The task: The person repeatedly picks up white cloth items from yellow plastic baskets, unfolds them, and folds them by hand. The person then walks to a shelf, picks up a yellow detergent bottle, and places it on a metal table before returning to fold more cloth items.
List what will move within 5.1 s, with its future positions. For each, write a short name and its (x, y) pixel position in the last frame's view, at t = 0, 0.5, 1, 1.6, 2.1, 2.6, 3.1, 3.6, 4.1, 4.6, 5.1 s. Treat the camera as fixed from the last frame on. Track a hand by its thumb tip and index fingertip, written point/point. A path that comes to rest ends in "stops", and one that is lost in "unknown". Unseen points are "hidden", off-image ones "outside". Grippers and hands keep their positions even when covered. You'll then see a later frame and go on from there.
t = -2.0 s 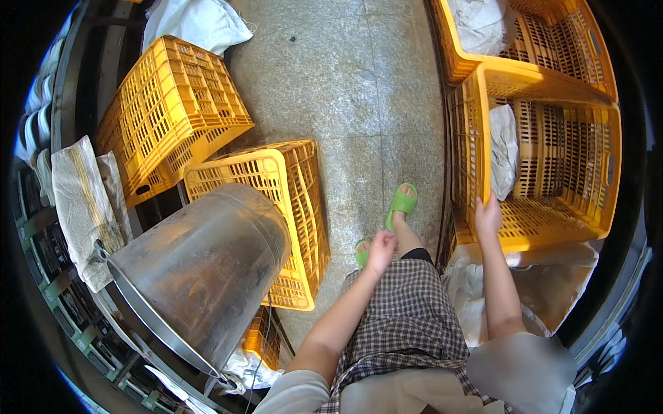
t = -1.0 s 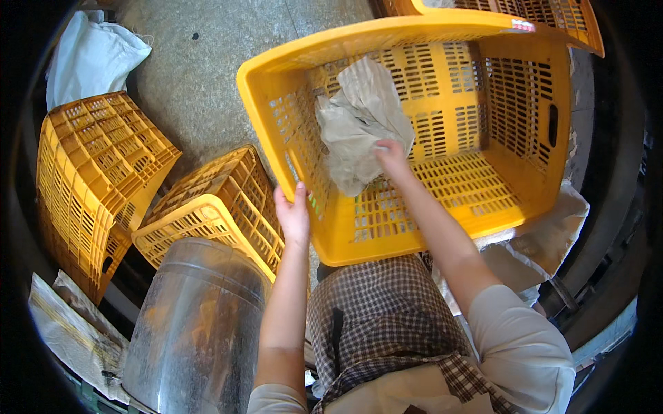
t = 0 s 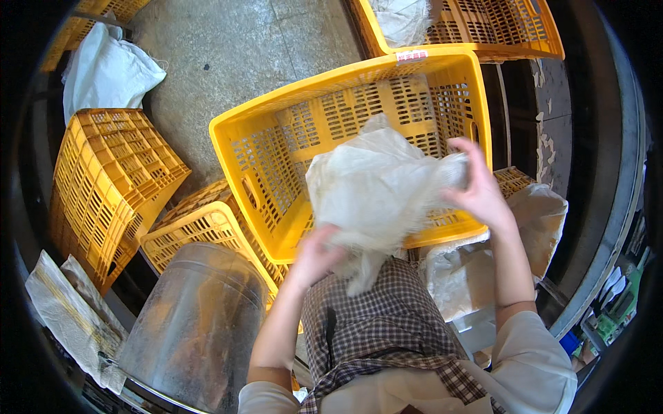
yellow plastic basket: (352, 155) (352, 155) (352, 155) (352, 155) (352, 155) (352, 155) (352, 155) (352, 155) (349, 164) (365, 149) (378, 123)
white woven sack: (378, 197) (348, 148) (364, 170) (332, 100) (357, 103) (352, 110) (342, 114) (333, 152) (359, 164) (363, 150) (372, 132)
left hand: (338, 248)/(340, 230) (244, 236)/(246, 224) (234, 250)/(231, 241) (190, 123)/(173, 127) (220, 110)/(211, 118) (235, 153)/(217, 148) (285, 189)/(277, 180) (293, 281)/(288, 277) (328, 262)/(323, 250) (291, 260)/(292, 247) (286, 260)/(289, 251)
right hand: (447, 183)/(453, 144) (485, 122)/(474, 119) (503, 147)/(495, 161) (484, 59)/(496, 47) (487, 59)/(480, 70) (487, 110)/(480, 113) (448, 80)/(449, 74) (408, 206)/(406, 181) (493, 240)/(498, 228) (479, 176)/(477, 176) (462, 53)/(465, 42)

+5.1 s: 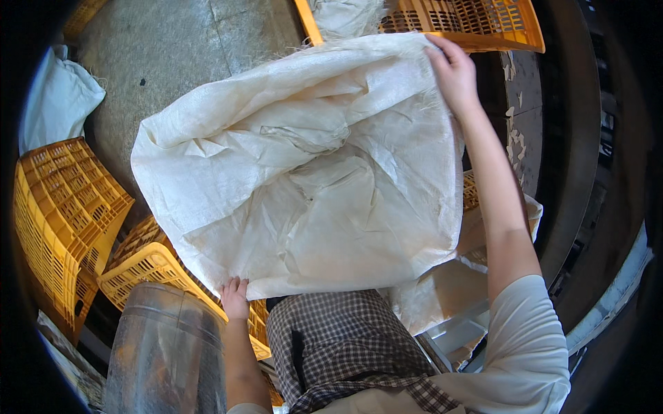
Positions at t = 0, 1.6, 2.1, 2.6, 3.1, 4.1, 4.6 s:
yellow plastic basket: (306, 171) (300, 176) (462, 158) (460, 152) (473, 134) stops
white woven sack: (306, 171) (290, 175) (456, 160) (456, 151) (461, 117) stops
yellow plastic basket: (430, 19) (430, 19) (430, 19) (430, 19) outside outside outside
white woven sack: (347, 18) (347, 18) (347, 18) (347, 18) (347, 18) outside outside
left hand: (243, 292)/(244, 281) (180, 219)/(164, 212) (371, 191)/(362, 175) (378, 172)/(362, 158) (198, 203)/(198, 205) (182, 20)/(180, 26) (133, 73)/(129, 76)
right hand: (426, 52)/(429, 39) (443, 149)/(460, 130) (544, 100)/(556, 99) (365, 155)/(373, 143) (300, 20)/outside (265, 16)/(282, 14) outside

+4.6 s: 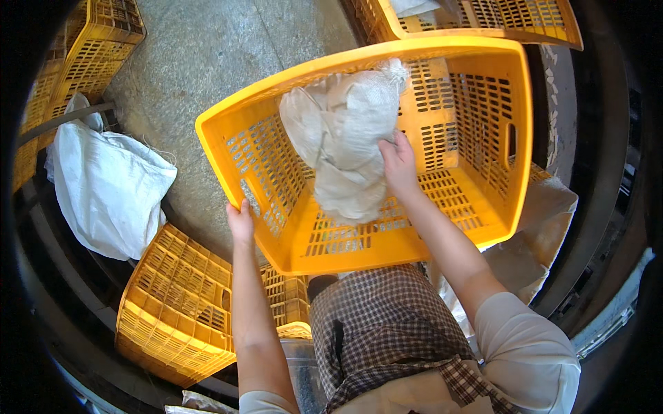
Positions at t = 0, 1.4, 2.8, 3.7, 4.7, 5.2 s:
yellow plastic basket: (373, 155) (375, 198) (375, 198) (375, 198) (367, 178) (366, 170)
white woven sack: (347, 140) (331, 183) (352, 106) (365, 128) (370, 175) (366, 169)
left hand: (247, 199)/(237, 195) (202, 271)/(200, 261) (187, 128)/(193, 130) (220, 174)/(204, 164) (295, 283)/(292, 267) (293, 278)/(286, 264)
right hand: (376, 144)/(372, 133) (500, 141)/(492, 139) (499, 30)/(491, 35) (516, 138)/(516, 128) (505, 244)/(503, 238) (495, 197)/(490, 191)

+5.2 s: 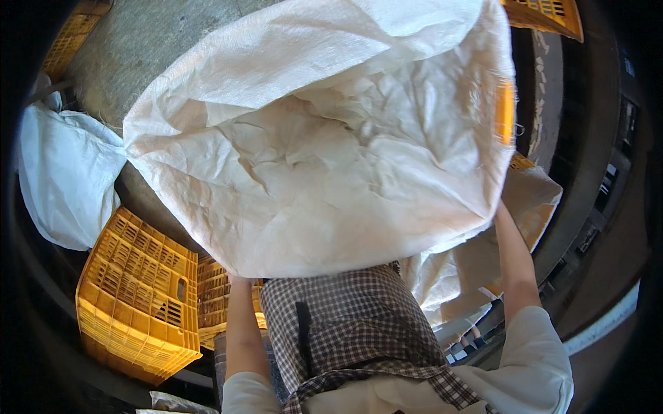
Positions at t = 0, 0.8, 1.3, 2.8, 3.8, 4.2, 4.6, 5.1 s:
yellow plastic basket: (331, 140) (398, 134) (519, 129) hidden hidden hidden hidden hidden
white woven sack: (331, 140) (381, 131) (514, 128) hidden hidden hidden hidden hidden
white woven sack: outside outside outside outside outside (267, 16) (310, 21) outside
left hand: (252, 262)/(245, 247) (222, 207)/(216, 190) (423, 170)/(410, 153) (178, 113)/(180, 114) (126, 19)/(125, 24) (142, 10)/outside (134, 9)/(137, 3) unknown
right hand: (475, 178)/(469, 170) (520, 135)/(529, 129) (502, 94)/(519, 79) outside outside outside unknown

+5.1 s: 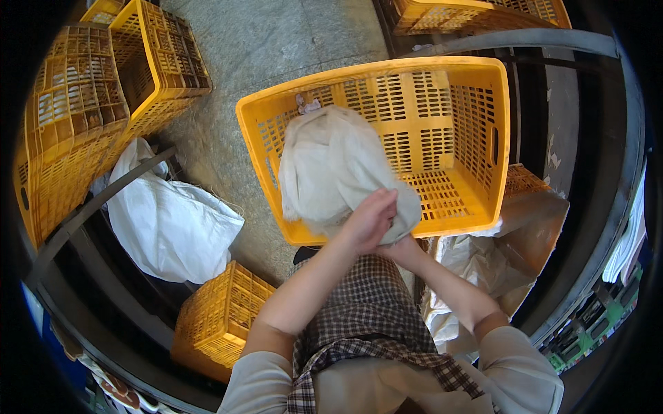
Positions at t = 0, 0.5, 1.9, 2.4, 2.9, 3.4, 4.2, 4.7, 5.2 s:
white woven sack: (342, 176) (392, 159) (385, 180) (382, 119) (370, 133) (372, 128) (376, 156) stops
left hand: (385, 191)/(394, 189) (366, 197)/(354, 183) (207, 191)/(205, 184) (191, 99)/(198, 94) (226, 147)/(224, 146) (292, 204)/(294, 188) (277, 218)/(283, 214) (282, 194)/(279, 179) (281, 173)/(281, 155)
right hand: (379, 250)/(389, 206) (443, 172)/(430, 163) (525, 159)/(525, 146) (513, 64)/(514, 62) (510, 92)/(505, 93) (445, 158)/(436, 145) (491, 204)/(489, 194) (448, 189)/(448, 173) (459, 153)/(463, 136)

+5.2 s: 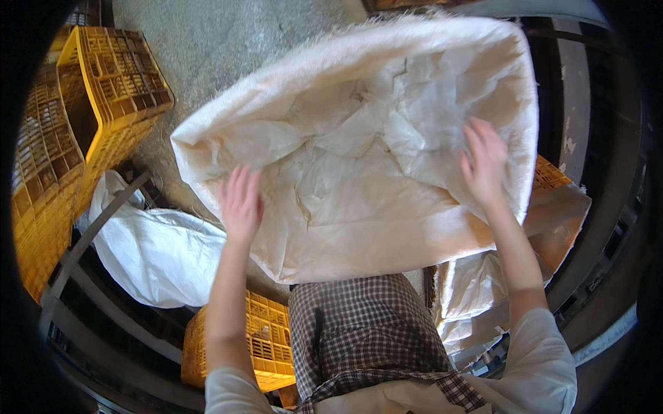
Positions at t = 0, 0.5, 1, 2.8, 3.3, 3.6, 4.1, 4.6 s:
yellow plastic basket: (363, 155) (420, 140) (522, 127) hidden hidden hidden hidden hidden
white woven sack: (363, 155) (427, 142) (521, 129) hidden hidden hidden hidden hidden
left hand: (251, 196)/(246, 176) (289, 217)/(287, 205) (458, 174)/(442, 158) (87, 111)/(93, 117) unknown
right hand: (470, 151)/(475, 130) (572, 152)/(577, 149) (497, 171)/(507, 146) unknown

